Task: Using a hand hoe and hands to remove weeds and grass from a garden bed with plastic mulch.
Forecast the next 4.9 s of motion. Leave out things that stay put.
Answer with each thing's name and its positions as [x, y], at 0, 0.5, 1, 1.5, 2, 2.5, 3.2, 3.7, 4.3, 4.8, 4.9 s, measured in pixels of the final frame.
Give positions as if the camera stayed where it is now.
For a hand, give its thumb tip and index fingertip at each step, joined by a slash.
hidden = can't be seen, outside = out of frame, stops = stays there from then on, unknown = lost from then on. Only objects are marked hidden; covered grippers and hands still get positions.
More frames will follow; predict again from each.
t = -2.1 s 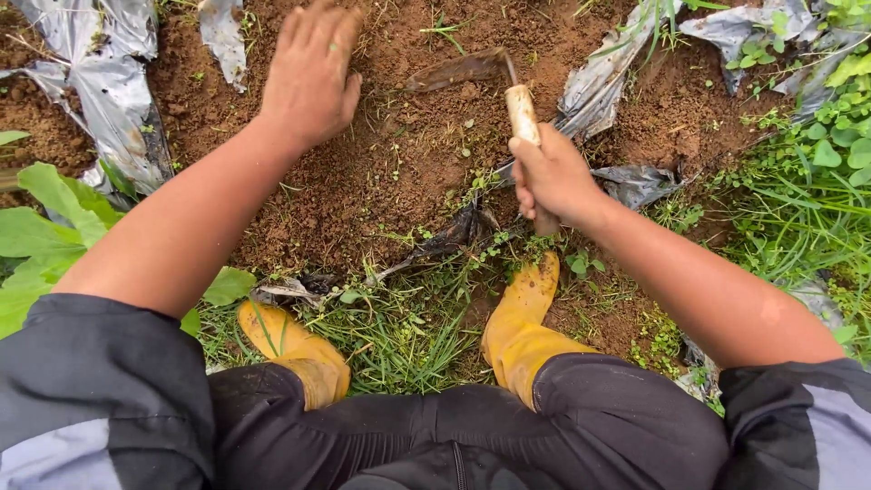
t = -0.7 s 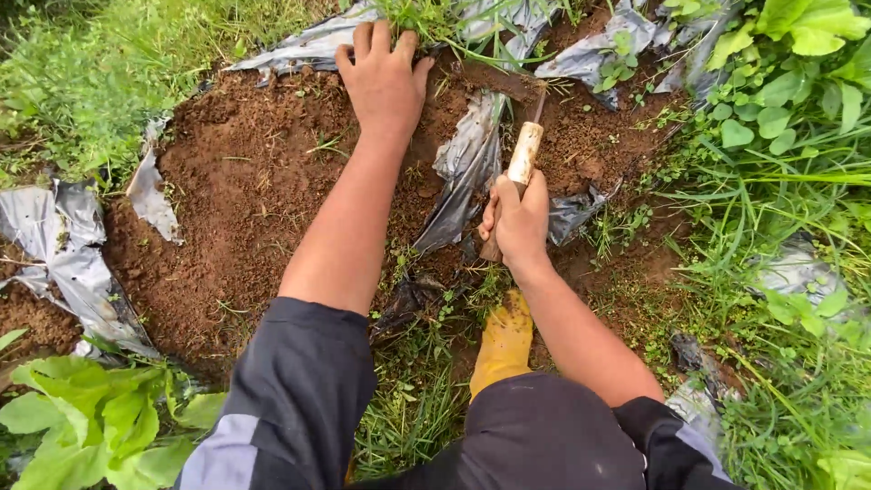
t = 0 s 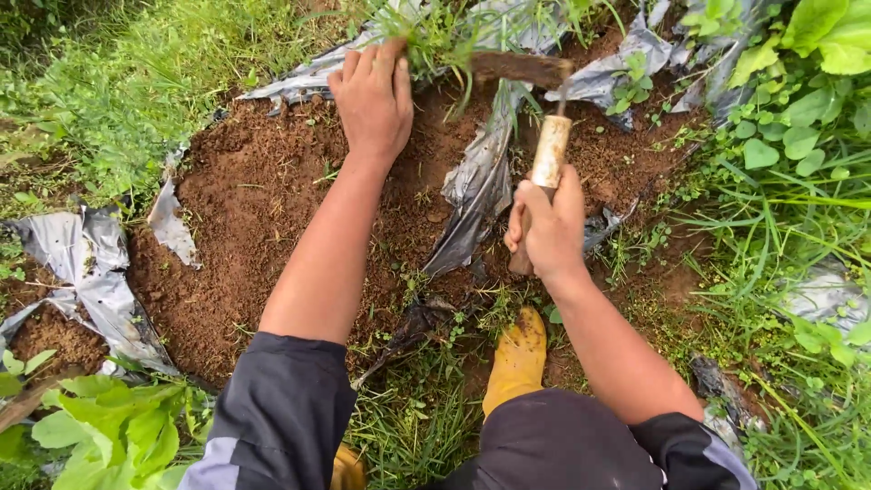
hand hoe with wooden handle: [554, 136] [573, 71] [497, 111] [559, 111] [525, 117] [498, 122] [506, 119] [520, 126] [496, 122] [537, 93] [513, 80]
tuft of green grass weeds: [429, 38] [436, 30] [429, 47] [436, 44] [435, 48] [432, 58] [424, 56] [403, 64] [382, 93] [417, 251] [417, 251]
left hand: [403, 59]/[403, 43] [408, 61]/[412, 45] [409, 66]/[413, 62] [411, 58]/[411, 81] [406, 62]/[412, 66] [408, 66]/[413, 79] [422, 87]/[394, 49] [381, 86]/[381, 60] [375, 109]/[380, 99] [430, 186]/[416, 183] [429, 114]/[408, 77]
right hand: [516, 186]/[527, 169] [534, 124]/[544, 116] [479, 157]/[489, 146] [516, 154]/[524, 145] [493, 164]/[500, 150] [478, 169]/[483, 155] [483, 167]/[491, 155] [491, 170]/[495, 161] [490, 167]/[494, 160] [525, 143]/[517, 135] [501, 127]/[497, 113]

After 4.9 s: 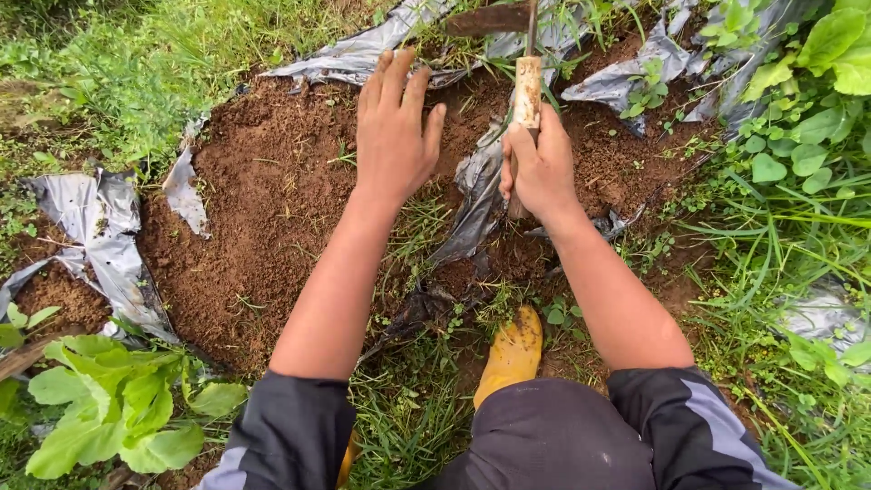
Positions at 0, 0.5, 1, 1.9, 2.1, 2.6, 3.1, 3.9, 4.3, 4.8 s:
hand hoe with wooden handle: [528, 76] [506, 78] [504, 91] [563, 108] [591, 105] [569, 110] [524, 106] [566, 125] [689, 103] [557, 126]
bunch of long grass blades: hidden hidden hidden [505, 62] [505, 62] [479, 34] [424, 36] [450, 112] [438, 168] [424, 231]
left hand: [444, 104]/[427, 67] [448, 124]/[433, 76] [438, 128]/[432, 81] [426, 63]/[425, 49] [497, 98]/[496, 52] [458, 56]/[465, 19] [440, 46]/[437, 38] [435, 150]/[447, 167] [511, 261]/[497, 256] [460, 49]/[464, 52]
right hand: [513, 120]/[511, 107] [487, 123]/[481, 118] [486, 138]/[481, 136] [535, 157]/[536, 143] [558, 145]/[555, 137] [541, 152]/[539, 146] [500, 151]/[504, 147] [536, 164]/[530, 152] [640, 144]/[636, 131] [530, 166]/[532, 158]

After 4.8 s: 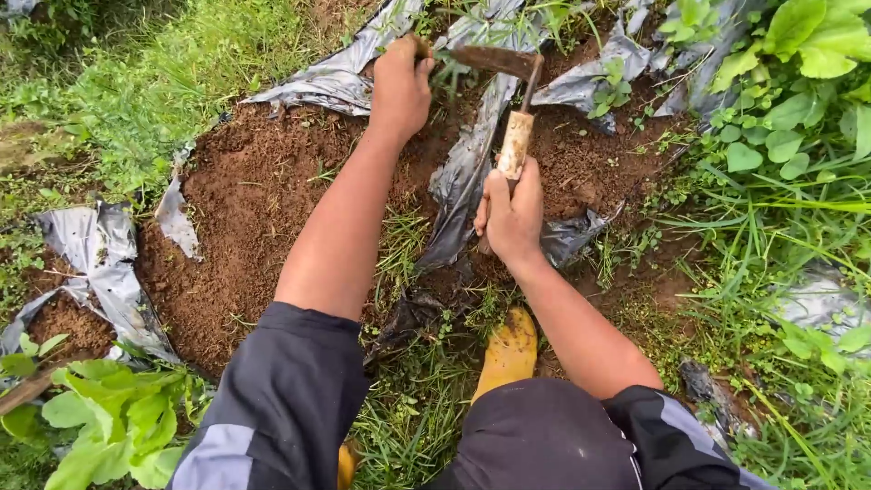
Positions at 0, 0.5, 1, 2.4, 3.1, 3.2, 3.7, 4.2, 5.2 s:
hand hoe with wooden handle: [519, 129] [491, 113] [498, 123] [497, 137] [477, 134] [478, 131] [521, 168] [505, 166] [468, 137]
small weed clump with soil: [429, 41] [421, 52] [418, 47] [415, 61] [399, 53] [402, 52] [382, 77] [396, 219] [396, 219]
torn silver plastic mulch sheet: [331, 80] [331, 80] [331, 80] [331, 80] [331, 80] [331, 80] [331, 80] [331, 80] [279, 91]
left hand: [426, 61]/[430, 63] [422, 62]/[416, 66] [417, 65]/[418, 63] [403, 74]/[415, 76] [407, 78]/[408, 77] [407, 78]/[405, 73] [383, 87]/[389, 86] [376, 152]/[378, 140] [351, 72]/[349, 75]
right hand: [495, 170]/[498, 162] [472, 160]/[477, 144] [477, 163]/[478, 163] [472, 177]/[474, 172] [460, 174]/[465, 170] [463, 172]/[465, 167] [490, 207]/[491, 199] [489, 207]/[488, 200] [455, 183]/[453, 182]

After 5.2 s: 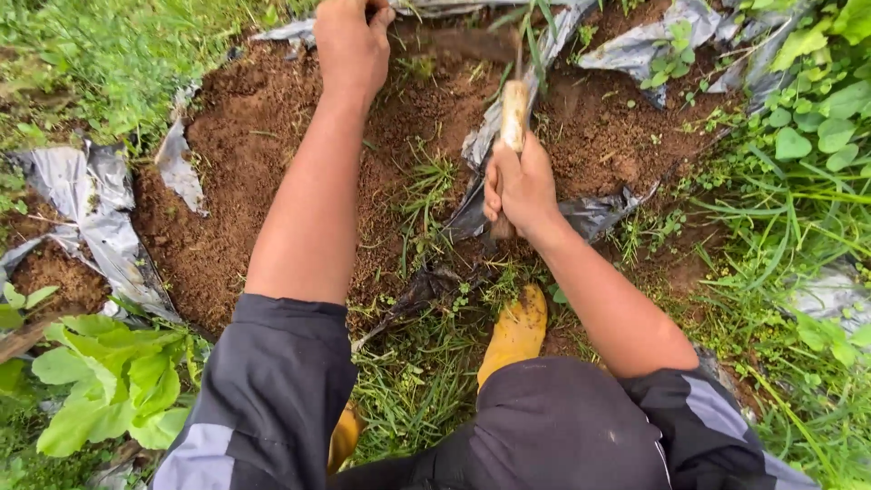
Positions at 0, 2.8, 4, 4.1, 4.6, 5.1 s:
hand hoe with wooden handle: [514, 98] [532, 73] [493, 118] [463, 181] [525, 133] [453, 214]
torn silver plastic mulch sheet: [306, 27] [316, 17] [306, 36] [306, 37] [361, 24] [361, 24]
left hand: [384, 13]/[384, 16] [445, 36]/[438, 3] unknown
right hand: [494, 149]/[491, 147] [513, 118]/[503, 122] [472, 167]/[467, 173] [460, 218]/[460, 223] [509, 185]/[506, 178] [460, 250]/[458, 256]

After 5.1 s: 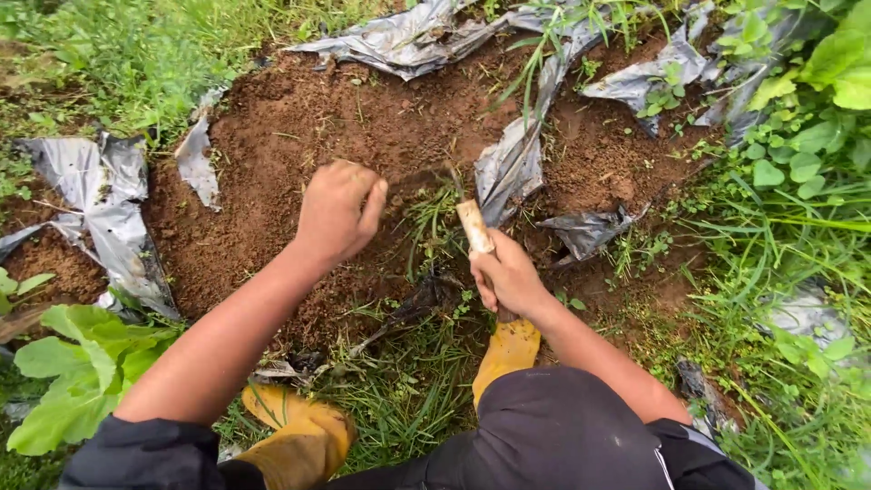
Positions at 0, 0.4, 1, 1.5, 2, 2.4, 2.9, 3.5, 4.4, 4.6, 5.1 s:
hand hoe with wooden handle: [471, 216] [647, 159] [647, 80] [643, 65] [625, 66] [668, 129] [699, 130] [736, 89] [665, 49] [666, 43] [707, 99]
long-stemmed grass weed: [544, 48] [544, 48] [543, 30] [539, 30] [541, 41] [505, 59] [443, 247] stops
left hand: [386, 189]/[382, 195] [525, 92]/[515, 76] [522, 49]/[516, 71] [522, 50]/[513, 49] [524, 60]/[517, 82] [492, 83]/[493, 107] [557, 88]/[561, 80] [578, 7]/outside outside outside [537, 0]/outside
right hand: [476, 251]/[474, 257] [606, 187]/[606, 187] [615, 114]/[613, 126] [611, 101]/[609, 112] [593, 101]/[593, 117] [634, 155]/[623, 162] [658, 155]/[651, 159] [689, 124]/[685, 122] [622, 89]/[622, 100] [624, 82]/[622, 91] [653, 130]/[653, 129]

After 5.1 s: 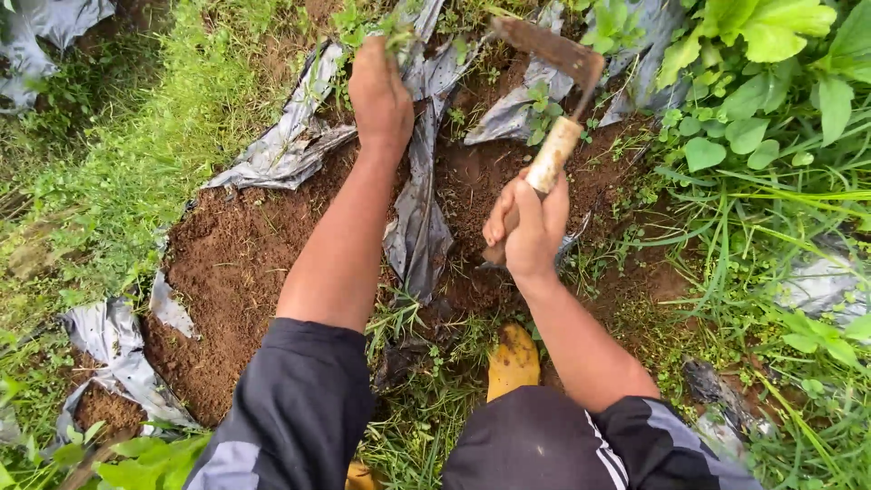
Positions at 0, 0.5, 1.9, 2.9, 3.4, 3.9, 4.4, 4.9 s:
hand hoe with wooden handle: [561, 137] [536, 228] [574, 184] [520, 254] [547, 157] [541, 148] [530, 174] [652, 240]
small leafy weed clump: [392, 33] [402, 232] hidden hidden hidden hidden hidden hidden
left hand: [392, 67]/[398, 55] [422, 222]/[391, 231] [396, 167]/[387, 161] [392, 166]/[379, 155] [392, 169]/[380, 161] [392, 168]/[379, 158] [395, 167]/[383, 159] [400, 164]/[387, 158]
right hand: [515, 186]/[518, 182] [517, 259]/[510, 256] [544, 215]/[536, 213] [502, 275]/[496, 277] [523, 191]/[512, 196] [515, 188]/[506, 186] [511, 213]/[503, 206] [632, 263]/[603, 264]

